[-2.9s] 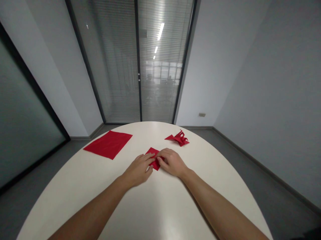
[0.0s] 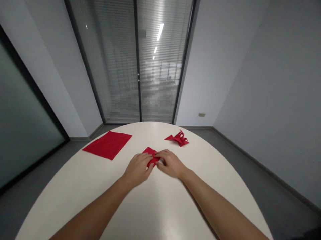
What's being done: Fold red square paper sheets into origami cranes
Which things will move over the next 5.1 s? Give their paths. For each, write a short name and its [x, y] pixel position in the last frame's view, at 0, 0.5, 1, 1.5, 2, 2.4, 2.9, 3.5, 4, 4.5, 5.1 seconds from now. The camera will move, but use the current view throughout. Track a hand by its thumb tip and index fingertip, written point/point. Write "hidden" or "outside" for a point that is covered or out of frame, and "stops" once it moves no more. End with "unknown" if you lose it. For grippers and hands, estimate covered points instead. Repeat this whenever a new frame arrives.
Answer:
partly folded red origami paper: [151, 157] [151, 157] [152, 157] [153, 158] [154, 159] [154, 159] [153, 160] [152, 161] [152, 161] [153, 161] [154, 164]
left hand: [152, 163]/[156, 158] [153, 165]/[156, 158] [152, 165]/[156, 160] [151, 168]/[157, 160] [150, 164]/[156, 160] [150, 166]/[155, 152] [150, 161]/[152, 150] [145, 161]/[151, 153] [144, 157]/[147, 157] stops
right hand: [158, 163]/[153, 157] [158, 162]/[154, 157] [159, 161]/[154, 157] [160, 159]/[155, 154] [155, 167]/[155, 154] [154, 168]/[154, 148] [158, 165]/[156, 153] [159, 163]/[158, 158] [161, 165]/[158, 158] [162, 159]/[160, 157] [158, 156]/[159, 155]

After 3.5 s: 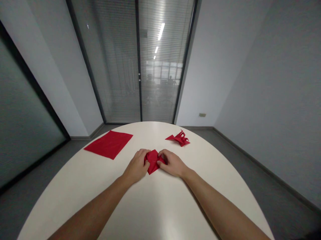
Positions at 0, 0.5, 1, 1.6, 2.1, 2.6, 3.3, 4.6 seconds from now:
partly folded red origami paper: [153, 161] [153, 161] [154, 161] [156, 164] [157, 163] [157, 165] [155, 165] [157, 167]
left hand: [146, 161]/[152, 153] [145, 157]/[148, 157] [146, 156]/[148, 156] [147, 156]/[147, 156] [147, 154]/[149, 152] [150, 157]/[152, 154] [146, 155]/[146, 154] [152, 161]/[155, 155]
right hand: [160, 163]/[159, 158] [163, 165]/[159, 158] [163, 159]/[161, 157] [160, 156]/[160, 155] [161, 154]/[160, 151] [161, 155]/[159, 154] [160, 158]/[159, 152] [159, 161]/[156, 149]

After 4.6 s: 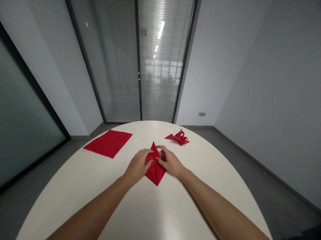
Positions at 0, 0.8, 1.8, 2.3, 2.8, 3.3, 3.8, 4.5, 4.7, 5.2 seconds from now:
partly folded red origami paper: [155, 165] [158, 163] [157, 163] [152, 156] [152, 155] [153, 153] [155, 154] [155, 153] [154, 156] [152, 157]
left hand: [150, 159]/[154, 153] [156, 170]/[161, 164] [154, 169]/[160, 163] [152, 163]/[154, 158] [152, 162]/[153, 155] [151, 161]/[155, 158] [149, 158]/[154, 155] [147, 152]/[147, 148] [148, 153]/[147, 148] [145, 156]/[145, 150]
right hand: [158, 159]/[155, 148] [163, 151]/[163, 146] [158, 158]/[158, 149] [159, 160]/[153, 152] [158, 166]/[154, 153] [157, 159]/[156, 158] [161, 157]/[155, 155] [162, 149]/[163, 147] [162, 148]/[164, 147] [156, 160]/[155, 153]

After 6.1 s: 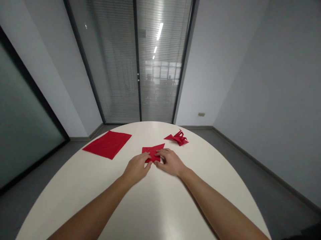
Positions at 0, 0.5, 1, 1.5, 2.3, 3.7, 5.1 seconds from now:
right hand: [156, 162]/[154, 156] [158, 155]/[159, 159] [159, 157]/[156, 156] [157, 158]/[152, 156] stops

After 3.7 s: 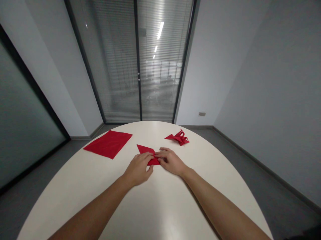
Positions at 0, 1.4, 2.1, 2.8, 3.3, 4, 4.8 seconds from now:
left hand: [151, 165]/[156, 158] [147, 158]/[151, 153] [145, 159]/[150, 160] [153, 164]/[150, 159] [156, 166]/[151, 157] [152, 166]/[154, 158] [155, 171]/[155, 156]
right hand: [160, 159]/[152, 157] [159, 160]/[154, 158] [158, 164]/[153, 165] [162, 165]/[155, 164] [161, 166]/[153, 161] [158, 166]/[153, 158] [158, 166]/[153, 156]

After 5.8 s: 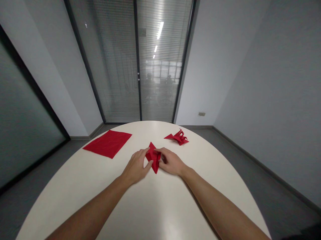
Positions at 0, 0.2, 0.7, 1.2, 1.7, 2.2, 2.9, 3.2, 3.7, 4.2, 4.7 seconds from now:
left hand: [151, 160]/[152, 149] [149, 159]/[151, 149] [145, 161]/[149, 158] [144, 158]/[146, 157] [145, 156]/[146, 156] [147, 155]/[149, 153] [149, 155]/[151, 155] [150, 157]/[151, 154] [149, 157]/[150, 154] [147, 158]/[147, 155] [147, 158]/[150, 156]
right hand: [160, 163]/[154, 152] [161, 162]/[157, 158] [162, 159]/[160, 157] [162, 162]/[157, 156] [159, 154]/[159, 155] [159, 153]/[158, 152] [160, 153]/[159, 148] [161, 152]/[159, 147] [160, 153]/[157, 147] [158, 158]/[156, 153] [159, 160]/[153, 156]

